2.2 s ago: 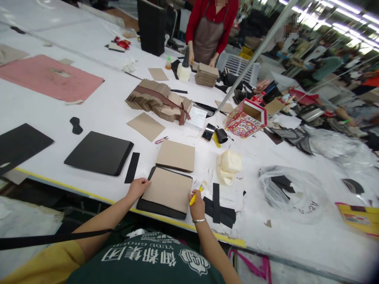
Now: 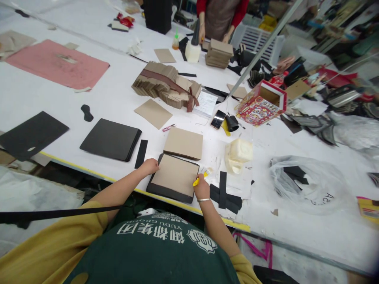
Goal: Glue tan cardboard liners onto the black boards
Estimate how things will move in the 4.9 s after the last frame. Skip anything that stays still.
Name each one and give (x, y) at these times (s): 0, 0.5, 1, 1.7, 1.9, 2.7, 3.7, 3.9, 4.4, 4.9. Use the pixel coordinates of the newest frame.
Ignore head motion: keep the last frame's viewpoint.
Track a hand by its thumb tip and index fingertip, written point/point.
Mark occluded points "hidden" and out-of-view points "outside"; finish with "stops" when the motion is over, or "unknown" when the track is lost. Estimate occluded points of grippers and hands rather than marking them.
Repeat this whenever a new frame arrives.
yellow-handled glue brush: (199, 179) (198, 180) (190, 173) (178, 162) (196, 167) (227, 191) (203, 180) (203, 172) (198, 166) (198, 165)
black fabric strip: (223, 189) (223, 189) (223, 189) (223, 189) (223, 189) (224, 187) (178, 177) (177, 169) (176, 164) (177, 163)
left hand: (159, 169)/(156, 170) (159, 169)/(155, 170) (172, 184)/(176, 171) (168, 189)/(176, 181) (168, 189)/(176, 181) (168, 190)/(176, 183) (166, 173)/(164, 171) (162, 164)/(160, 163) (160, 160)/(158, 157) (161, 160)/(158, 157)

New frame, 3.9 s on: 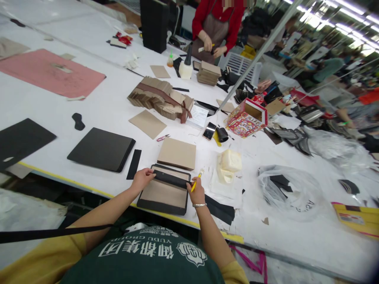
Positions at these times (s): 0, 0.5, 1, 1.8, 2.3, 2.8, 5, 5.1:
yellow-handled glue brush: (196, 182) (191, 176) (191, 175) (175, 181) (195, 190) (197, 189) (223, 173) (201, 162)
black board: (102, 149) (102, 149) (102, 149) (102, 149) (105, 148) (99, 145) (167, 189) (167, 189)
left hand: (156, 174)/(153, 174) (153, 170)/(151, 167) (154, 170)/(151, 167) (166, 191)/(170, 178) (94, 153)/(71, 145) (74, 151)/(72, 146) (179, 182)/(183, 171) (183, 180)/(186, 167)
right hand: (189, 184)/(192, 180) (186, 177)/(189, 174) (186, 177)/(189, 173) (174, 185)/(171, 181) (191, 191)/(193, 184) (191, 188)/(193, 183) (223, 170)/(219, 172) (201, 159)/(198, 161)

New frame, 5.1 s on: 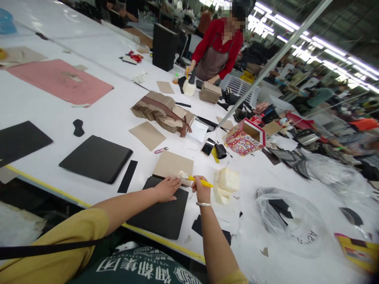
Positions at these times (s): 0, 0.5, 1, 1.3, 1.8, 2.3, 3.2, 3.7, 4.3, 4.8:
yellow-handled glue brush: (197, 181) (171, 157) (200, 163) (199, 182) (217, 194) (197, 188) (194, 222) (190, 216) (188, 215) (188, 213)
tan cardboard liner: (174, 167) (174, 167) (174, 167) (174, 167) (175, 168) (174, 154) (161, 209) (161, 203) stops
left hand: (176, 198)/(181, 184) (178, 195)/(180, 181) (177, 185)/(180, 178) (176, 182)/(178, 176) (176, 180)/(176, 178) (169, 162)/(164, 159) (139, 205)/(137, 207) (140, 199)/(139, 202) stops
right hand: (196, 178)/(194, 179) (170, 155)/(170, 158) (200, 160)/(198, 163) (198, 178)/(196, 182) (216, 191)/(215, 185) (190, 185)/(193, 184) (186, 222)/(189, 219) (184, 214)/(186, 212) stops

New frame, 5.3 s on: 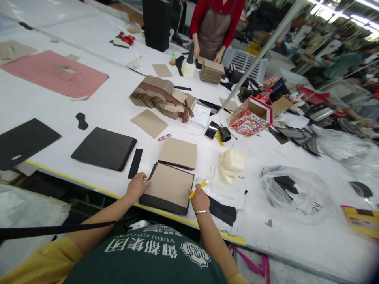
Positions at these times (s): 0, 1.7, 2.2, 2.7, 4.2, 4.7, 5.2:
yellow-handled glue brush: (198, 189) (196, 181) (217, 188) (208, 207) (208, 204) (196, 191) (198, 178)
black fabric strip: (222, 211) (222, 211) (222, 211) (220, 211) (196, 201) (176, 185) (176, 173)
left hand: (149, 181)/(147, 179) (145, 170)/(147, 167) unknown
right hand: (192, 190)/(196, 188) (192, 177)/(191, 178) (214, 185)/(214, 181) (204, 209)/(205, 205) (200, 205)/(203, 198) (189, 193)/(192, 189) (191, 179)/(194, 176)

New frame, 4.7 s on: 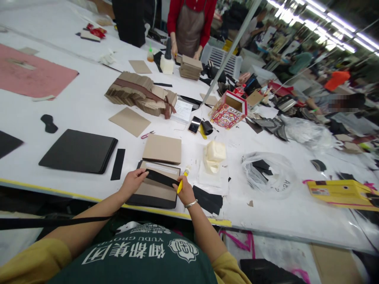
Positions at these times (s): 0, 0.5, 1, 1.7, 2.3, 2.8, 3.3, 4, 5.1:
yellow-handled glue brush: (182, 182) (183, 170) (182, 170) (183, 169) (182, 178) (181, 179) (180, 180) (179, 180) (150, 164)
black board: (79, 151) (79, 151) (79, 151) (79, 151) (79, 151) (74, 152) (140, 177) (154, 183) (157, 182)
black fabric strip: (161, 178) (161, 168) (160, 167) (161, 167) (160, 167) (160, 167) (160, 167) hidden hidden
left hand: (149, 173)/(149, 174) (145, 163)/(141, 168) (146, 163)/(142, 168) (148, 165)/(147, 161) (103, 157)/(94, 148) (53, 157)/(38, 155) (110, 184)/(108, 178) (132, 188)/(131, 183) (151, 209)/(161, 199)
right hand: (175, 185)/(177, 180) (176, 172)/(179, 169) (177, 172)/(180, 168) (176, 171)/(178, 166) (179, 182)/(177, 176) (175, 181)/(179, 175) unknown

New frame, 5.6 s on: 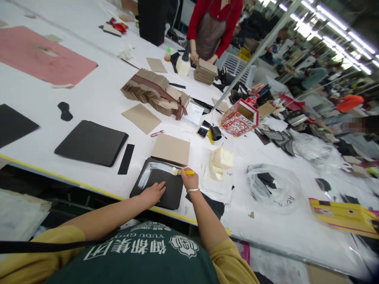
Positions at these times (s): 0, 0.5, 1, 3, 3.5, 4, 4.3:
yellow-handled glue brush: (184, 172) (181, 203) (198, 163) (220, 182) (217, 185) (201, 179) (194, 184)
tan cardboard liner: (171, 149) (171, 149) (171, 149) hidden (183, 131) (169, 155) (166, 165)
left hand: (157, 200)/(165, 189) (158, 199)/(165, 189) (171, 178)/(175, 172) unknown
right hand: (182, 170)/(181, 172) (178, 201)/(177, 197) (194, 162)/(192, 161) (219, 178)/(214, 173) (214, 178)/(214, 178) (192, 175)/(197, 174) (187, 182)/(191, 180)

